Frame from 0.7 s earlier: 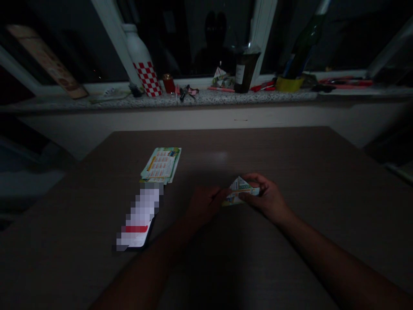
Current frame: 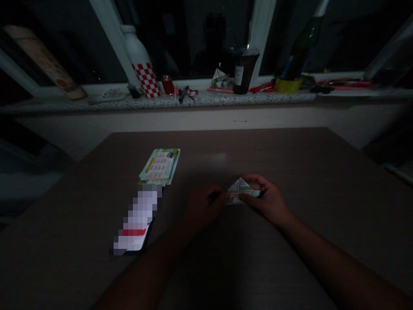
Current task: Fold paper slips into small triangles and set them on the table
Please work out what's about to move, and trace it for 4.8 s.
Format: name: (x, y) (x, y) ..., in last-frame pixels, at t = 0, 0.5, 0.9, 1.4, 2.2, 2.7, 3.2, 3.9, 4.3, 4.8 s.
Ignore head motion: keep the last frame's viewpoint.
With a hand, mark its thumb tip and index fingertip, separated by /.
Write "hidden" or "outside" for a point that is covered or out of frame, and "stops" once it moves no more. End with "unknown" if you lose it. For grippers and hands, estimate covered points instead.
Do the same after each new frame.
folded printed paper slip: (240, 191) (239, 191) (231, 191) (228, 195) (229, 202) (230, 202) (230, 203) (230, 203) (235, 208) (231, 198)
left hand: (227, 193)/(225, 198) (229, 193)/(226, 201) (233, 197)/(231, 189) (232, 195)/(231, 195) (234, 203)/(234, 202) (234, 203)/(234, 203) (235, 205)/(234, 204) (234, 205)/(234, 204) (236, 211)/(235, 189) (230, 195)/(229, 184)
right hand: (240, 196)/(242, 182) (240, 195)/(242, 182) (239, 194)/(240, 181) (243, 195)/(238, 188) (242, 197)/(246, 208) (245, 193)/(252, 218) (243, 196)/(244, 201) (246, 190)/(254, 213) (239, 205)/(232, 195) (241, 196)/(234, 193)

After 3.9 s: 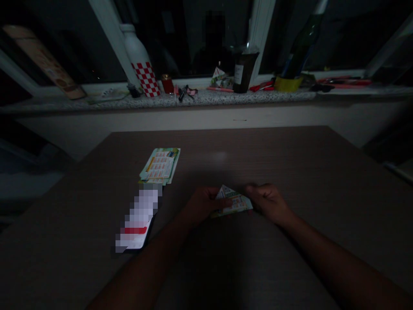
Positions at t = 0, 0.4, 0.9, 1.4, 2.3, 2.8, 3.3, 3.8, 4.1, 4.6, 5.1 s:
left hand: (234, 203)/(234, 202) (237, 210)/(235, 188) (230, 194)/(229, 182) (224, 212)/(233, 195) (222, 214)/(232, 205) (223, 210)/(230, 204) (225, 211)/(231, 207) (224, 203)/(232, 196) (223, 203)/(232, 199) (225, 203)/(234, 196) (224, 202)/(233, 193)
right hand: (246, 188)/(254, 211) (239, 204)/(232, 193) (241, 195)/(234, 192) (240, 193)/(230, 186) (242, 213)/(234, 205) (240, 212)/(234, 207) (240, 208)/(230, 207) (237, 202)/(227, 199) (238, 202)/(228, 199) (237, 204)/(230, 198) (237, 201)/(233, 201)

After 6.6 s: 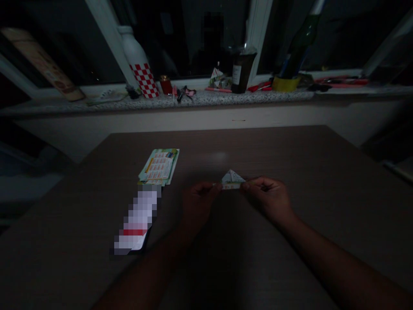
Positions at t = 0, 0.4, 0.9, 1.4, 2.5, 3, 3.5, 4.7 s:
folded printed paper slip: (232, 180) (233, 182) (228, 188) (228, 189) (226, 196) (229, 198) stops
left hand: (221, 185)/(220, 189) (223, 188)/(217, 189) (234, 197)/(226, 185) (234, 197)/(230, 191) (232, 199)/(232, 195) (234, 198)/(232, 200) (236, 201)/(236, 202) (235, 199)/(234, 203)
right hand: (243, 186)/(245, 188) (243, 187)/(246, 190) (237, 192)/(243, 196) (238, 192)/(245, 196) (237, 196)/(239, 191) (235, 199)/(240, 206) (241, 194)/(243, 205) (234, 199)/(237, 205)

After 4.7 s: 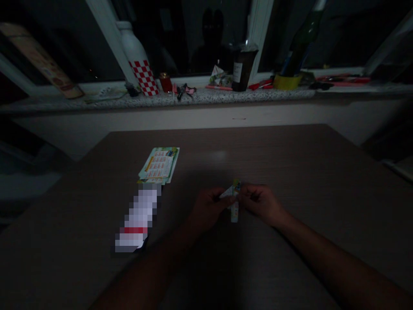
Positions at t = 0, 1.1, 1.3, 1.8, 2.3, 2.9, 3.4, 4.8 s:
folded printed paper slip: (232, 197) (226, 189) (227, 189) (224, 187) (227, 191) (229, 196) (233, 191) (231, 215)
left hand: (236, 198)/(235, 201) (229, 189)/(228, 191) (230, 190)/(228, 192) (229, 188)/(227, 190) (230, 191)/(230, 195) (231, 198)/(231, 201) (226, 197)/(230, 192) (233, 204)/(232, 212)
right hand: (235, 197)/(238, 203) (230, 202)/(234, 207) (230, 206)/(233, 206) (231, 209)/(233, 209) (235, 207)/(233, 201) (241, 196)/(241, 193) (243, 193)/(244, 192) (236, 207)/(235, 194)

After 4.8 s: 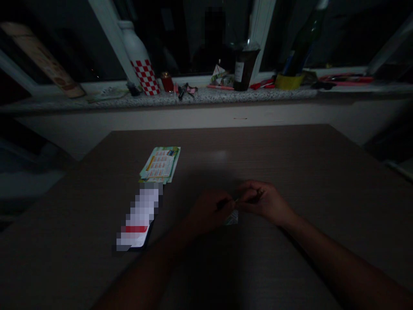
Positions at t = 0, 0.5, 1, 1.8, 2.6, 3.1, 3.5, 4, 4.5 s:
folded printed paper slip: (232, 215) (231, 223) (231, 228) (233, 222) (236, 229) (234, 217) (243, 196) (243, 190) (246, 185)
left hand: (234, 204)/(232, 211) (235, 203)/(232, 212) (239, 208)/(235, 215) (240, 205)/(236, 215) (242, 208)/(238, 217) (238, 200)/(235, 209) (236, 197)/(233, 202) (233, 193)/(234, 198) (235, 202)/(236, 201)
right hand: (237, 207)/(236, 194) (241, 204)/(240, 207) (239, 213)/(243, 217) (240, 212)/(245, 211) (244, 210)/(250, 215) (239, 201)/(241, 207) (249, 184)/(249, 192) (238, 193)/(237, 199) (240, 190)/(238, 196)

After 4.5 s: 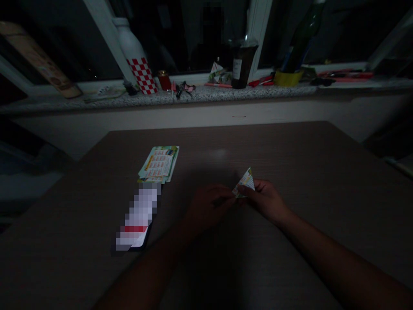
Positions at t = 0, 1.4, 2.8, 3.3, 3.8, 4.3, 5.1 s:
folded printed paper slip: (245, 183) (233, 185) (235, 191) (233, 189) (232, 188) (223, 182) (226, 181)
left hand: (234, 200)/(235, 200) (234, 202)/(233, 210) (241, 207)/(244, 209) (239, 203)/(243, 207) (238, 201)/(236, 210) (233, 194)/(229, 204) (221, 186)/(215, 176)
right hand: (239, 188)/(237, 194) (236, 204)/(242, 205) (244, 207)/(252, 220) (239, 210)/(245, 213) (239, 208)/(248, 211) (235, 201)/(238, 203) (241, 194)/(243, 198)

